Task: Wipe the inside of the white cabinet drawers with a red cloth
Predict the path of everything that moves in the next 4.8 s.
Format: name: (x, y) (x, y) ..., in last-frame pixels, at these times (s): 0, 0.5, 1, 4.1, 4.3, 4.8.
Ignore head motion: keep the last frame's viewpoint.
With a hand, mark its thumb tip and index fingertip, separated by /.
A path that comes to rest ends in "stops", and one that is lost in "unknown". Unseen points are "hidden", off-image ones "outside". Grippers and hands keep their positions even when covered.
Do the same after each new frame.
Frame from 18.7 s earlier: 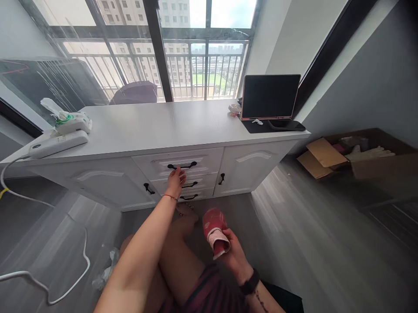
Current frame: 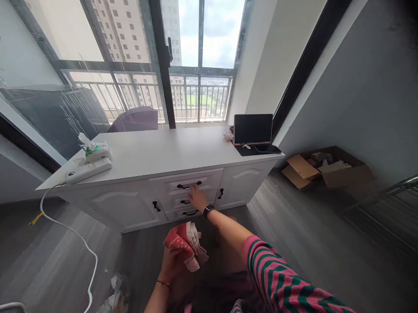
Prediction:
red cloth: (185, 243) (186, 216) (187, 184) hidden hidden hidden
white drawer with black handle: (188, 183) (191, 200) (193, 208) (195, 217) stops
right hand: (190, 193)/(188, 185) (194, 215)/(190, 207) (198, 228)/(191, 219) (203, 237)/(193, 226) (207, 240)/(198, 225) (241, 206)/(237, 197)

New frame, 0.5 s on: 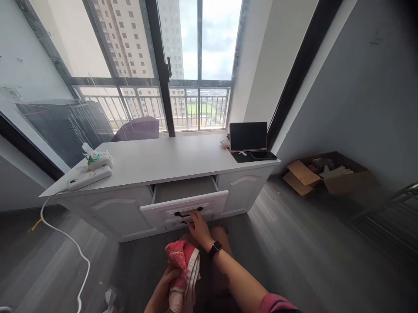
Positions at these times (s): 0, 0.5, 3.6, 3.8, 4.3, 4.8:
red cloth: (181, 223) (181, 191) hidden hidden hidden (148, 234)
white drawer with black handle: (187, 207) (189, 215) (191, 224) stops
right hand: (190, 223)/(187, 214) (193, 236)/(187, 226) (199, 245)/(189, 233) (202, 248)/(193, 232) (235, 212)/(232, 203) (233, 211)/(231, 208)

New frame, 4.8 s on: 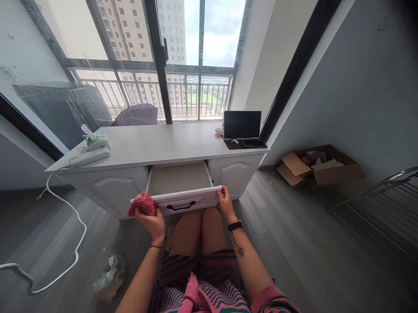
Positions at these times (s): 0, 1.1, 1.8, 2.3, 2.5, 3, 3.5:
red cloth: (142, 205) (203, 200) (138, 222) (153, 209) (159, 204) (201, 199) (157, 212)
left hand: (155, 207)/(138, 207) (205, 209)/(217, 203) (144, 230)/(154, 217) unknown

